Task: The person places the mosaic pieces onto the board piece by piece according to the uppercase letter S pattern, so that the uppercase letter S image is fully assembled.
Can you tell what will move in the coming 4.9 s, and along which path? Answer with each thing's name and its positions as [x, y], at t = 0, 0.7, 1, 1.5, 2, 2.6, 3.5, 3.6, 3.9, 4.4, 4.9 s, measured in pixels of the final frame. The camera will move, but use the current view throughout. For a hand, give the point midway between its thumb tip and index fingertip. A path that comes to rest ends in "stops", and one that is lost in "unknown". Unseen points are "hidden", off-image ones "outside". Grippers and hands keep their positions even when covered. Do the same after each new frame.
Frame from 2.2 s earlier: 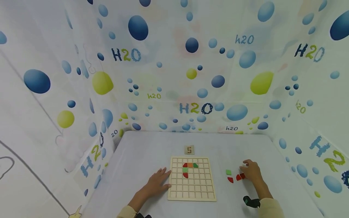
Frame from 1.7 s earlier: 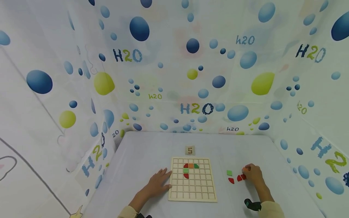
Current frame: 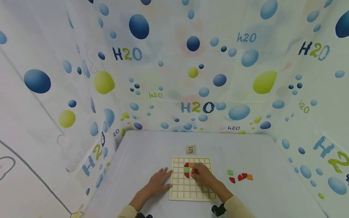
right hand: [187, 174] [187, 176] [187, 177] [187, 177] [200, 172] [240, 175] [244, 176] [241, 176] [237, 179] [232, 182] [232, 182]

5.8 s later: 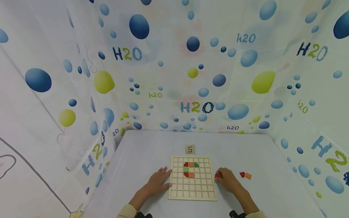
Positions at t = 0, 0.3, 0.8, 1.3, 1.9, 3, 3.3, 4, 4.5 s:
red quarter-circle tile: [218, 176] [204, 175] [198, 174] stops
orange square tile: [248, 176] [248, 176] [248, 176] [248, 176] [248, 176] [248, 176] [248, 176] [248, 175] [235, 168]
right hand: [212, 178] [198, 176] [192, 176] [191, 176] [191, 177] [242, 174] [243, 176] [244, 175] [230, 169]

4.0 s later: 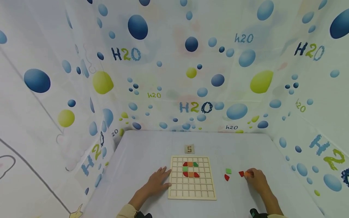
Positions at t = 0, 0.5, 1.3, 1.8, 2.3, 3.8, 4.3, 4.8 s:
orange square tile: [247, 174] [234, 167] [199, 179] stops
right hand: [243, 174] [229, 168] [193, 178] [192, 183] [193, 183] [233, 175] [233, 176] [233, 177]

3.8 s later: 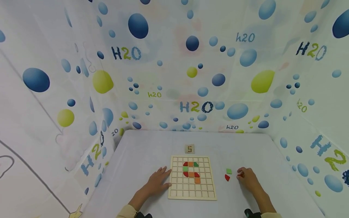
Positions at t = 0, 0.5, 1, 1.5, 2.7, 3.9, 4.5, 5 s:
red quarter-circle tile: [240, 173] [239, 175] [239, 176] [239, 178] [208, 180] [197, 185] stops
right hand: [234, 175] [233, 176] [233, 177] [233, 180] [202, 182] [193, 188] [213, 172] [226, 172]

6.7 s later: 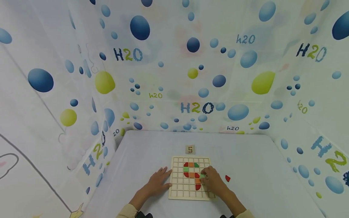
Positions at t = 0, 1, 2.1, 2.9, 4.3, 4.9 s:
light green square tile: [203, 176] [192, 186] [192, 187] [192, 187] [192, 187] hidden
red quarter-circle tile: [228, 178] [228, 178] [227, 177] [227, 177] [198, 178] [186, 185]
right hand: [197, 177] [186, 188] [220, 177] [222, 179] [192, 179] [180, 189]

